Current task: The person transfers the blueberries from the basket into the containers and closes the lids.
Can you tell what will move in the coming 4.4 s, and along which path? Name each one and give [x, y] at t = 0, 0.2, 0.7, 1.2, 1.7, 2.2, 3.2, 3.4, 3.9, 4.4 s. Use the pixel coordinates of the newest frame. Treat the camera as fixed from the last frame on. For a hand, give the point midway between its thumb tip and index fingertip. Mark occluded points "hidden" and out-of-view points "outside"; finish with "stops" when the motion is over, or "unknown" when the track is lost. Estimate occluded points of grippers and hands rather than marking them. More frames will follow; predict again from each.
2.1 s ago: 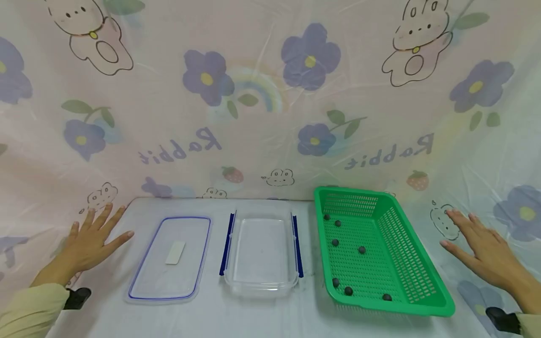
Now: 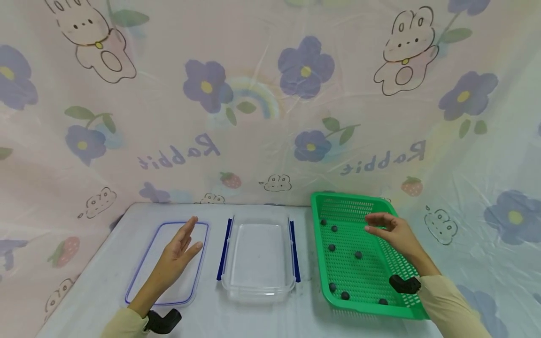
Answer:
dark blueberry: [358, 254] [358, 254] [358, 254] [358, 254] [358, 254] [357, 254] [356, 252] [354, 247] [354, 237] [356, 228]
left hand: [198, 233] [206, 236] [221, 246] [231, 254] [236, 256] [237, 259] stops
right hand: [371, 225] [368, 230] [362, 242] [359, 250] [363, 255] [361, 257] [360, 252] [356, 246] [358, 235] [360, 231]

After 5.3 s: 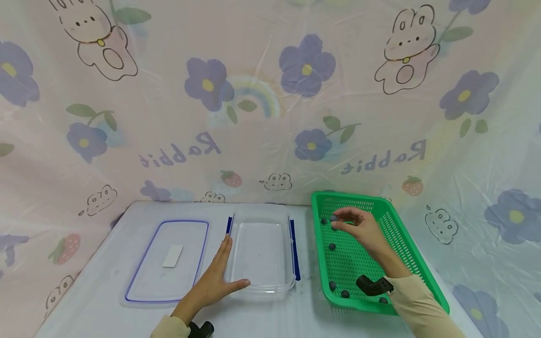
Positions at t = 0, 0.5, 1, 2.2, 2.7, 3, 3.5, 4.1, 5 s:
dark blueberry: [334, 218] [315, 217] [293, 217] [253, 214] [247, 213] [247, 213] [246, 217] [246, 228] [247, 231]
right hand: [337, 221] [319, 220] [296, 220] [256, 216] [248, 215] [248, 215] [246, 220] [248, 230] [249, 233]

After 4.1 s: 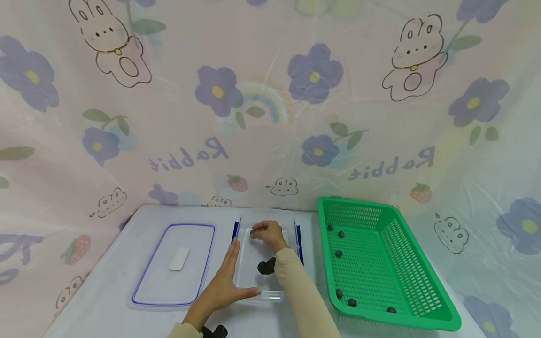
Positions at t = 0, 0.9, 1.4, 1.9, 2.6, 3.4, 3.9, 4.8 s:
right hand: [254, 235] [255, 238] [256, 234] [255, 223] [251, 221] [265, 221] [283, 218] [334, 211]

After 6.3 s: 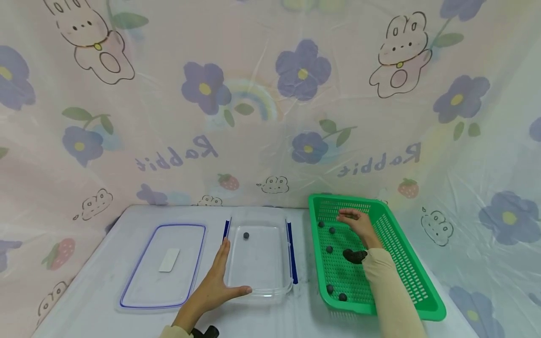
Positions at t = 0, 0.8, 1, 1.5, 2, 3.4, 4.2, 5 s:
dark blueberry: [332, 230] [332, 230] [332, 230] [331, 230] [331, 229] [333, 220] [330, 213] [327, 213]
right hand: [342, 215] [338, 227] [336, 229] [335, 231] [335, 232] [335, 221] [331, 215] [329, 216]

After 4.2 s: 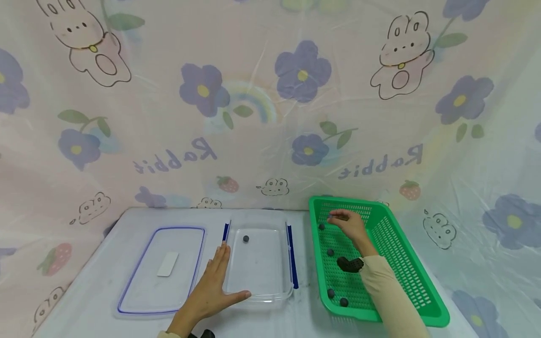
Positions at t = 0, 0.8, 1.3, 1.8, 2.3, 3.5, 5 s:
dark blueberry: [330, 217] [327, 217] [320, 216] [304, 219] [277, 219] [243, 226] [243, 248]
right hand: [332, 218] [329, 219] [322, 217] [307, 221] [279, 220] [243, 227] [246, 250]

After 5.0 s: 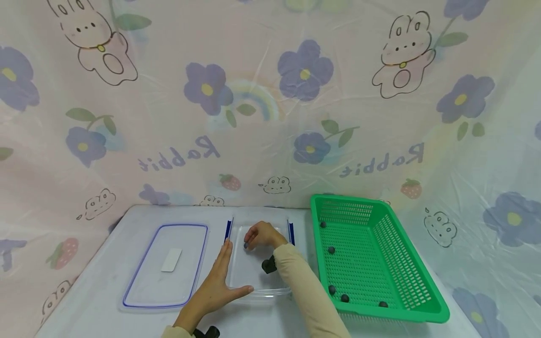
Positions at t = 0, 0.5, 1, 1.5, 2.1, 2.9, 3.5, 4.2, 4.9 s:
right hand: [248, 247] [249, 248] [248, 246] [248, 242] [247, 240] [258, 233] [275, 222] [310, 207] [335, 201]

